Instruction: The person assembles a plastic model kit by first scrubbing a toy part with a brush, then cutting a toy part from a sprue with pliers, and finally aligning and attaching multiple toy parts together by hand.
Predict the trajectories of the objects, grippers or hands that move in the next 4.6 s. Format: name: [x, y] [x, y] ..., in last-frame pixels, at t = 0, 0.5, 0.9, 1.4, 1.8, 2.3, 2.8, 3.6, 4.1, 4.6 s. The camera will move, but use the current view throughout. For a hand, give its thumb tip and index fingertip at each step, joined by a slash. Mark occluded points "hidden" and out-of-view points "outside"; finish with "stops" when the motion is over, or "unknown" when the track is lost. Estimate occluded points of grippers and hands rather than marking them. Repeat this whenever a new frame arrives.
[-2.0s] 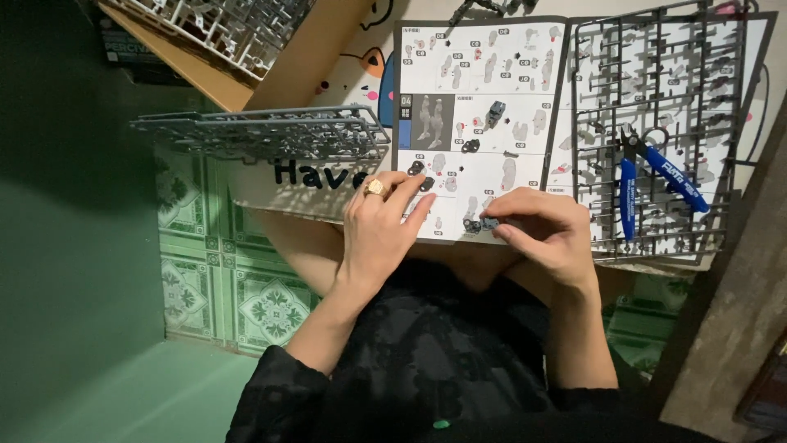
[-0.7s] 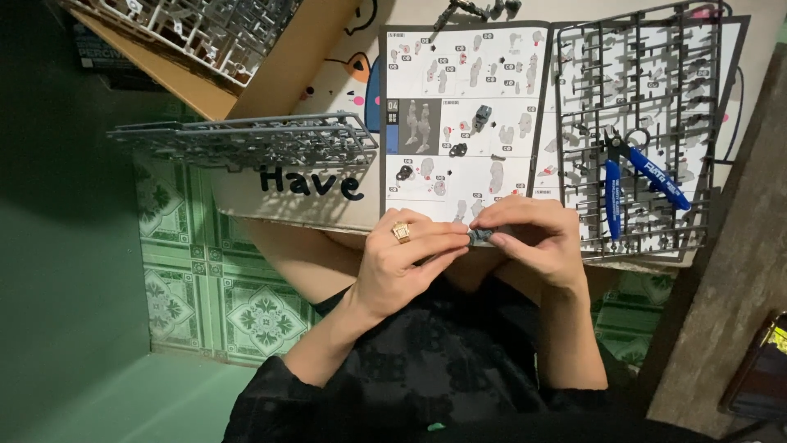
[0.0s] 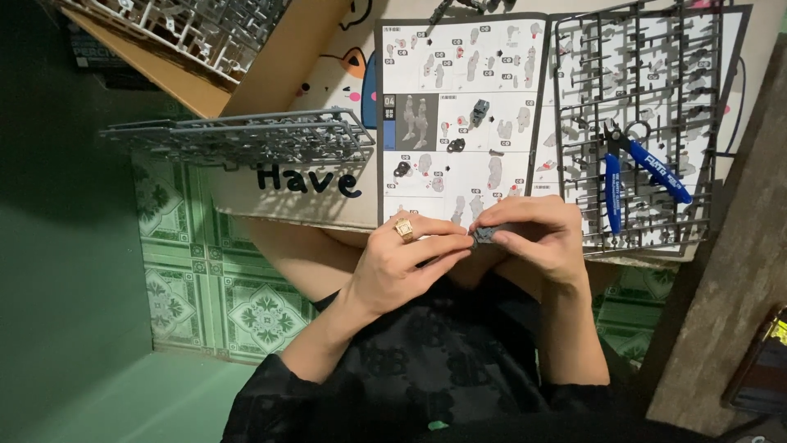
small gray and black model joint assembly: [483, 234] [482, 235] [481, 235] [482, 237] [481, 237] [478, 248] [478, 267] [477, 286] [473, 298] [469, 303]
small black oval model piece: hidden [472, 243] [471, 243] [474, 244] [472, 244] [464, 254] [466, 275] [466, 296] [461, 306] [453, 308]
left hand: [462, 255]/[466, 241] [467, 253]/[469, 234] [469, 253]/[467, 233] [463, 253]/[469, 234] [460, 248]/[469, 234] [450, 256]/[461, 244] [450, 279]/[460, 269] [455, 313]/[457, 290] [460, 312]/[457, 296] [459, 304]/[451, 293]
right hand: [494, 235]/[486, 220] [492, 235]/[488, 220] [491, 233]/[490, 219] [492, 236]/[491, 224] [491, 236]/[490, 223] [490, 246]/[488, 233] [490, 264]/[490, 249] [486, 278]/[486, 266] [480, 295]/[482, 282] [472, 302]/[482, 287]

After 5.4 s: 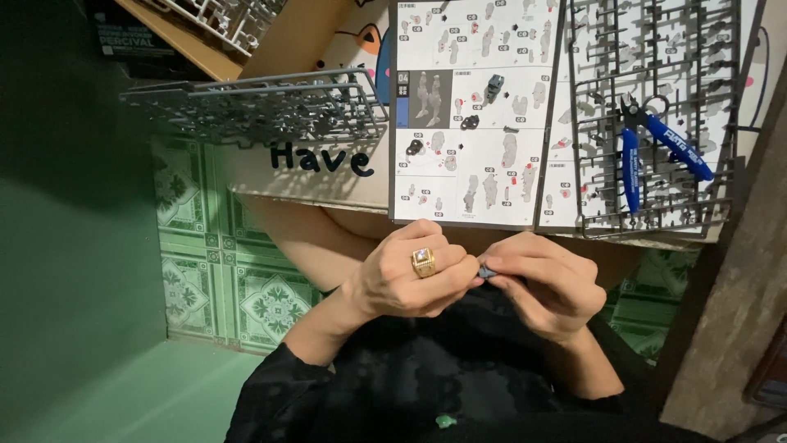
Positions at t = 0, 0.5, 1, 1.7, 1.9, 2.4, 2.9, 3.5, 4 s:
small gray and black model joint assembly: [486, 271] [490, 267] [490, 271] [500, 277] [495, 283] [499, 292] [507, 306] [501, 301] [495, 307]
small black oval model piece: [474, 272] [479, 270] [480, 273] [481, 279] [480, 284] hidden hidden [488, 302] hidden
left hand: [479, 273]/[475, 264] [480, 279]/[455, 266] [481, 279]/[468, 265] [484, 289]/[482, 274] [481, 279]/[485, 270] [497, 287]/[493, 279] [498, 311]/[500, 295] [493, 303]/[487, 286] [498, 316]/[477, 303]
right hand: [486, 269]/[498, 252] [496, 267]/[499, 251] [493, 273]/[502, 259] [507, 279]/[518, 268] [497, 286]/[513, 265] [498, 287]/[513, 272] [506, 305]/[523, 287] [508, 304]/[522, 284] [499, 307]/[511, 284]

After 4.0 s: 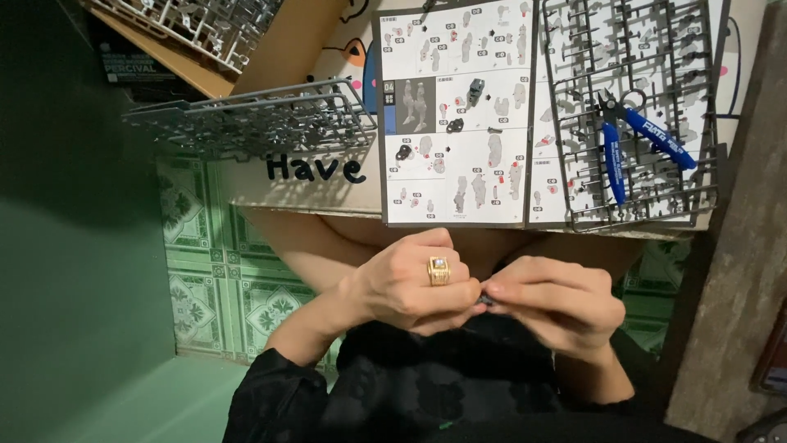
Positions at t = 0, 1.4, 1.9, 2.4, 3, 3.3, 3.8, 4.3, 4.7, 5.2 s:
small gray and black model joint assembly: [484, 299] hidden [475, 278] [457, 277] [436, 279] [444, 293] hidden hidden hidden [474, 249]
small black oval model piece: hidden hidden [462, 278] [444, 279] [424, 280] hidden hidden hidden hidden hidden
left hand: [487, 308]/[467, 297] [488, 294]/[478, 279] [475, 287]/[465, 262] [447, 286]/[437, 280] [427, 289]/[425, 287] [431, 296]/[429, 293] [432, 322]/[432, 323] [416, 340]/[417, 342] [433, 300]/[431, 310] [404, 174]/[393, 140]
right hand: [489, 299]/[499, 276] [483, 284]/[491, 260] [483, 278]/[489, 255] [461, 288]/[458, 272] [452, 286]/[446, 267] [453, 303]/[445, 284] [452, 325]/[449, 308] [442, 325]/[439, 311] [452, 300]/[453, 288] [484, 249]/[482, 233]

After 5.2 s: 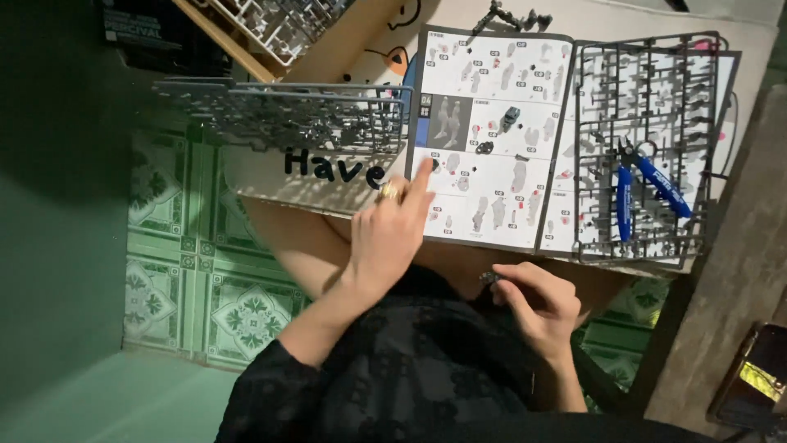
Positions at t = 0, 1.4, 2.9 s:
small gray and black model joint assembly: [489, 279] [510, 256] [504, 272]
left hand: [432, 199]/[427, 164] [443, 176]/[447, 162] [490, 279]/[486, 270]
right hand: [499, 280]/[499, 264] [521, 258]/[518, 243] [515, 276]/[518, 260]

